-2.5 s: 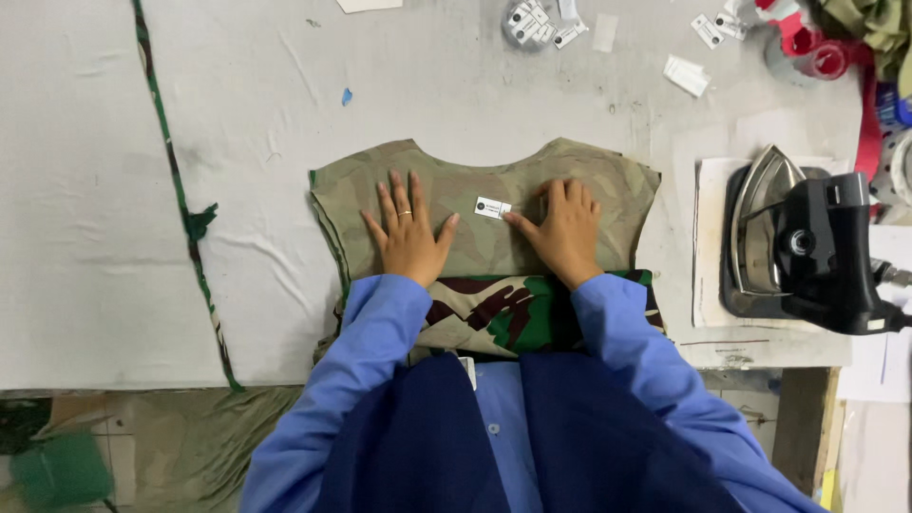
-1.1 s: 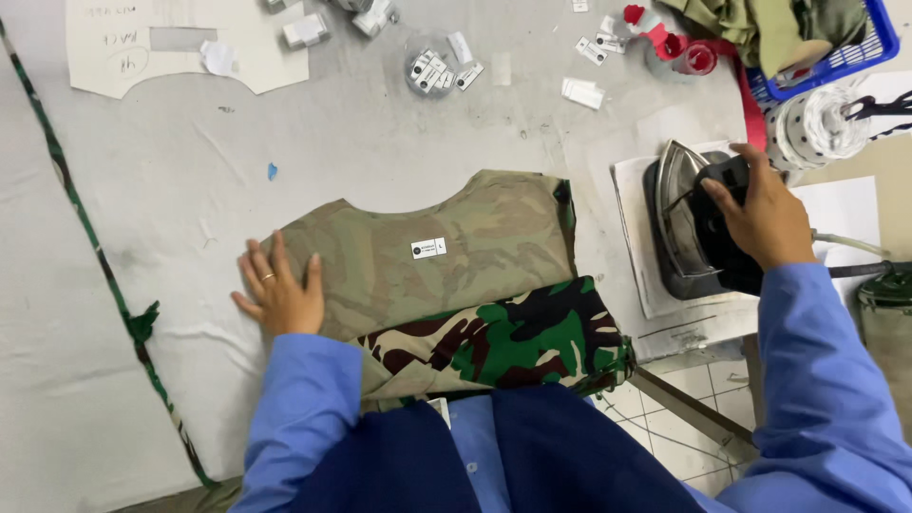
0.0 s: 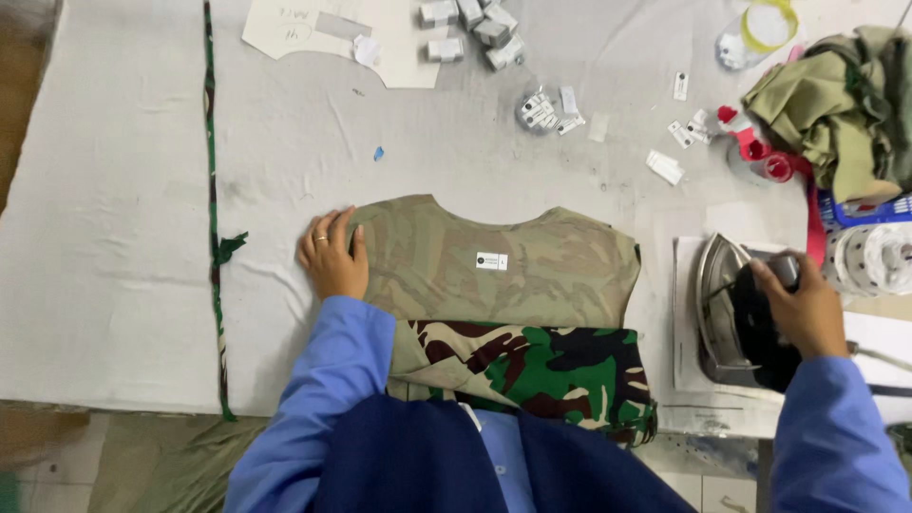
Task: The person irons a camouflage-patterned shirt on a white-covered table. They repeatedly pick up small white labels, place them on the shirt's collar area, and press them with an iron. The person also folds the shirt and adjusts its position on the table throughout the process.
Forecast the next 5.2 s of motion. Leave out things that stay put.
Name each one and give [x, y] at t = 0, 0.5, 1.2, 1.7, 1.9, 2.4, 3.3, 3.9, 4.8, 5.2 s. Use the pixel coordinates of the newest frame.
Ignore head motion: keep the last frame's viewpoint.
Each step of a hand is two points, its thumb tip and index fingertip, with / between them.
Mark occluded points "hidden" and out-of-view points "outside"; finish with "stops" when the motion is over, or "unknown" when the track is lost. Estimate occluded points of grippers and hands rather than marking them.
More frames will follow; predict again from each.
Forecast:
camouflage shirt panel: [506, 370] [492, 352] [482, 338] [484, 275] [484, 273] [487, 274] [478, 271] [485, 268] stops
left hand: [359, 229]/[351, 210] [466, 325]/[456, 302] [432, 354]/[426, 341] [399, 222]/[391, 218] [399, 213]/[390, 211] [399, 210]/[384, 200] [556, 280]/[567, 240] [425, 227]/[409, 192] [452, 242]/[450, 201] [454, 242]/[448, 199]
right hand: [752, 264]/[772, 261] [496, 380]/[505, 375] [523, 361]/[535, 334] [563, 242]/[581, 239] [577, 233]/[587, 231] [582, 218]/[591, 209] [578, 230]/[589, 212] [550, 242]/[558, 219] [549, 119]/[548, 118] [551, 157]/[551, 158]

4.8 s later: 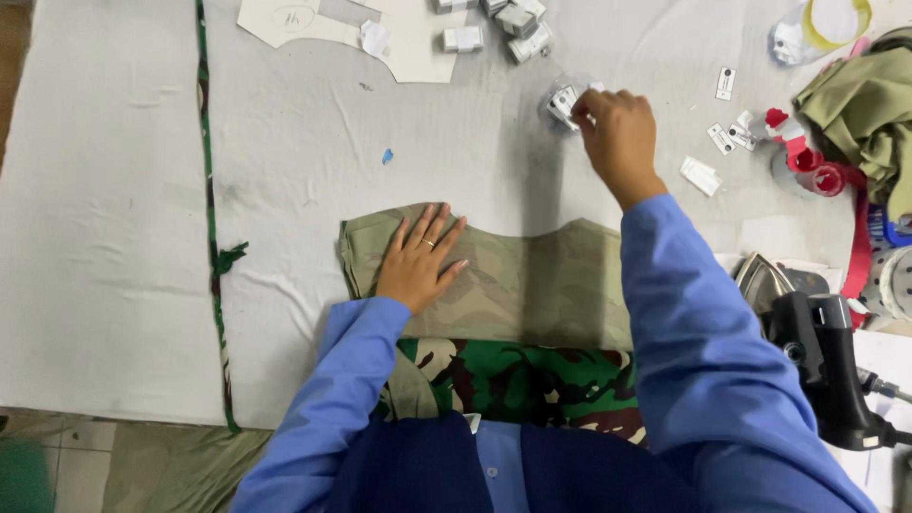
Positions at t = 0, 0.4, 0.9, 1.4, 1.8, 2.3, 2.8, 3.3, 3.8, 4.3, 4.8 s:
black steam iron: [809, 353] [809, 353] [809, 353] [809, 353] [809, 353] [809, 353] [813, 360] [592, 286] [653, 290] [808, 347] [808, 347]
small white label: hidden hidden [564, 107] [509, 278] [503, 275] stops
left hand: [465, 262]/[464, 218] [467, 262]/[462, 216] [466, 263]/[461, 217] [464, 258]/[440, 210] [483, 280]/[428, 225] [485, 282]/[429, 223] [433, 250]/[399, 213] [369, 237]/[351, 235] [359, 233]/[348, 234] [391, 260]/[371, 237] [505, 396]/[491, 384]
right hand: [577, 128]/[576, 127] [578, 174]/[577, 173] [570, 111]/[577, 109] [520, 281]/[522, 273] [518, 280]/[550, 271] [517, 279]/[549, 270] [709, 274]/[754, 267] [562, 289]/[575, 256] [630, 267]/[649, 242] [714, 315]/[750, 285] [513, 427]/[517, 400]

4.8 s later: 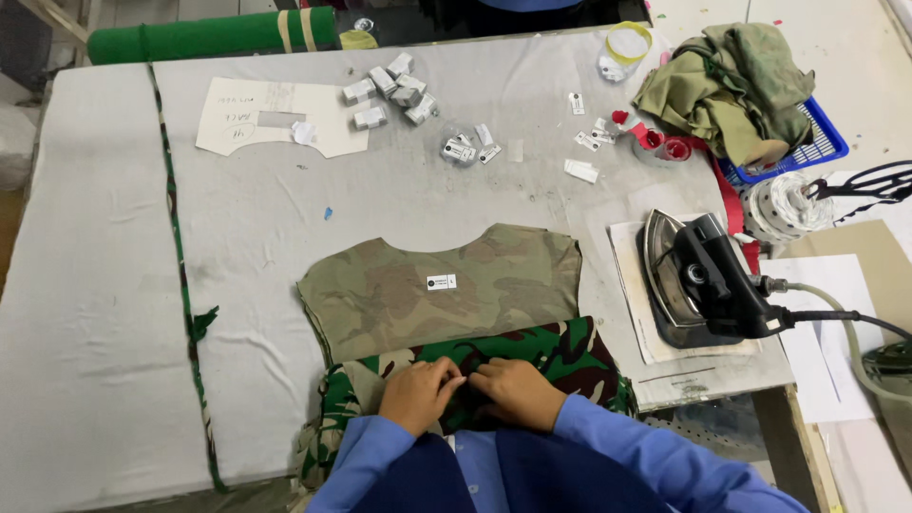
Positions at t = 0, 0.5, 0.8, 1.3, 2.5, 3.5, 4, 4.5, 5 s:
camouflage shirt panel: [463, 370] [467, 379] [469, 380] [467, 385] [452, 297] stops
left hand: [466, 388]/[453, 383] [473, 408]/[463, 397] [469, 402]/[464, 395] [438, 402]/[430, 396] [358, 284]/[343, 279] [353, 272]/[336, 275] [427, 297]/[423, 264] [385, 269]/[380, 263] [415, 293]/[401, 254]
right hand: [481, 416]/[478, 389] [494, 401]/[487, 394] [487, 399]/[492, 396] [512, 378]/[499, 372] [541, 259]/[545, 249] [508, 231]/[520, 232] [472, 288]/[472, 247] [465, 164]/[470, 151] [462, 148]/[460, 140]

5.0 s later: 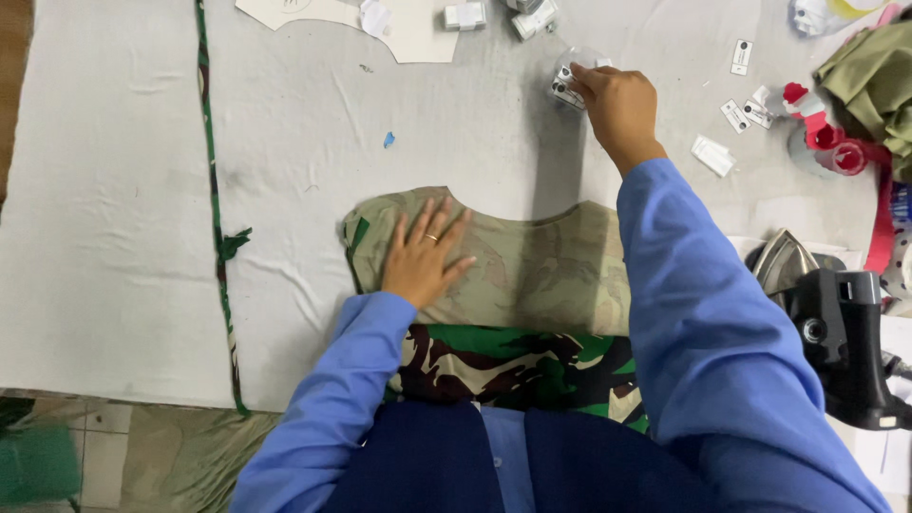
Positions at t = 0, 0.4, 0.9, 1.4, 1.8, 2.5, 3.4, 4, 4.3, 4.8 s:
black steam iron: [824, 328] [824, 328] [824, 328] [824, 328] [827, 331] [501, 260] [816, 334] stops
small white label: [569, 86] [505, 260] stops
left hand: [473, 258]/[467, 209] [446, 250]/[411, 210] [490, 265]/[442, 201] [489, 265]/[443, 200] [437, 234]/[391, 191] [332, 225]/[312, 198] [451, 308]/[452, 289] [500, 375]/[498, 369] [454, 370]/[457, 367] [412, 370]/[385, 373]
right hand: [576, 79]/[576, 66] [518, 260]/[515, 245] [522, 260]/[551, 244] [524, 261]/[550, 246] [734, 264]/[786, 245] [463, 287]/[486, 246] [655, 334]/[681, 316] [530, 385]/[540, 380] [571, 389]/[564, 372] [636, 390]/[628, 379]

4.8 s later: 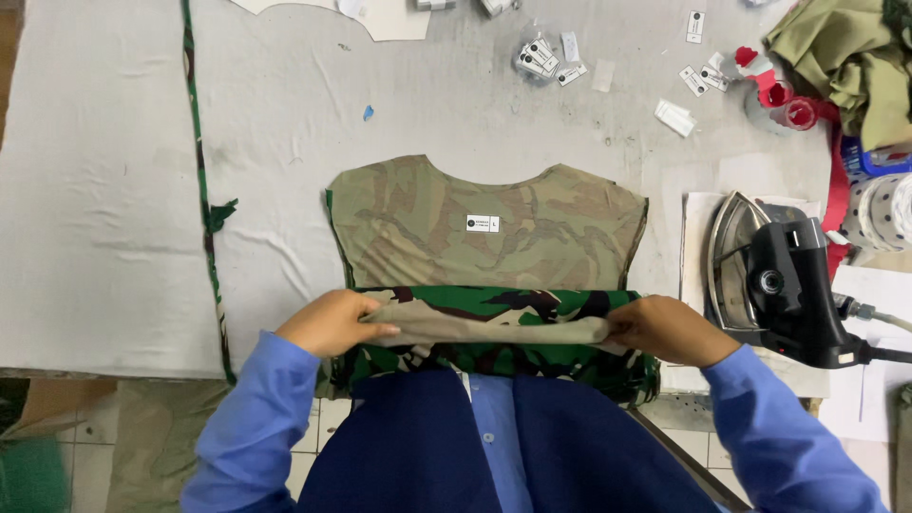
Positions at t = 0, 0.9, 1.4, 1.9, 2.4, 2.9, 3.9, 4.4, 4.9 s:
black steam iron: [775, 281] [775, 281] [775, 281] [775, 281] [775, 281] [775, 281] [775, 281] [555, 221] [630, 229]
camouflage shirt panel: [487, 325] [487, 235] [479, 229] [484, 239] stops
small white label: hidden hidden hidden [540, 46] [521, 124] [488, 221] stops
left hand: [396, 322]/[370, 328] [427, 187]/[414, 155] [568, 232]/[573, 184] [397, 199]/[369, 167] [439, 215]/[422, 172] [468, 222]/[410, 178] [410, 201]/[371, 167] [355, 184]/[347, 182] [347, 180]/[341, 183]
right hand: [612, 335]/[605, 328] [573, 178]/[583, 178] [634, 194]/[644, 183] [547, 68]/[554, 62] [520, 130]/[523, 121] [498, 229]/[526, 218] [728, 218]/[771, 203] [521, 233]/[535, 195] [606, 202]/[631, 180]

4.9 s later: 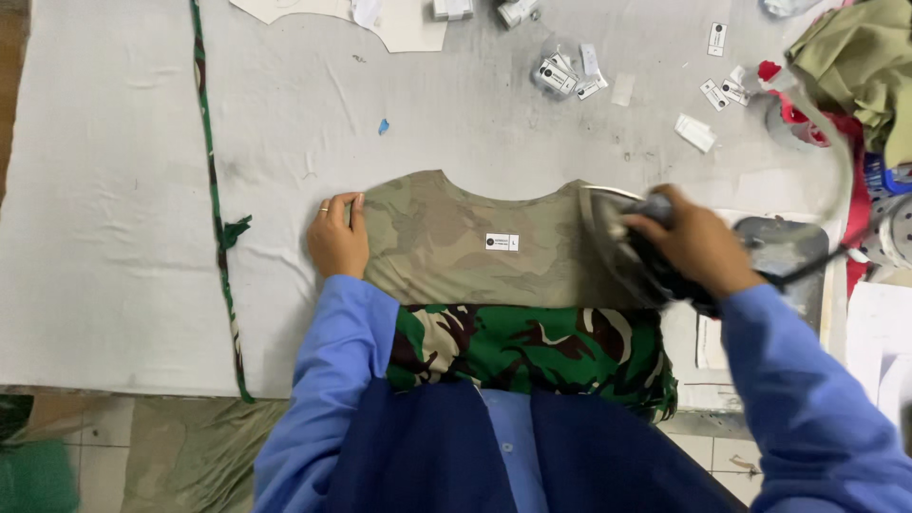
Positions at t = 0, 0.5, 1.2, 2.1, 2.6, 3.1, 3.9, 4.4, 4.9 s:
black steam iron: [648, 254] [797, 304] stops
camouflage shirt panel: [513, 349] [513, 349] [504, 335] [497, 256] stops
small white label: hidden hidden hidden hidden [553, 70] [550, 79] [504, 243] stops
left hand: [359, 199]/[354, 202] [379, 223]/[364, 208] [411, 324]/[412, 316] [425, 209]/[419, 185] [451, 219]/[419, 180] [449, 220]/[417, 180] [479, 251]/[427, 207] stops
right hand: [625, 226]/[649, 203] [702, 287]/[737, 258] [602, 344]/[595, 327] [589, 216]/[605, 192] [553, 79]/[565, 68] [557, 83]/[558, 73] [518, 255]/[551, 240] stops

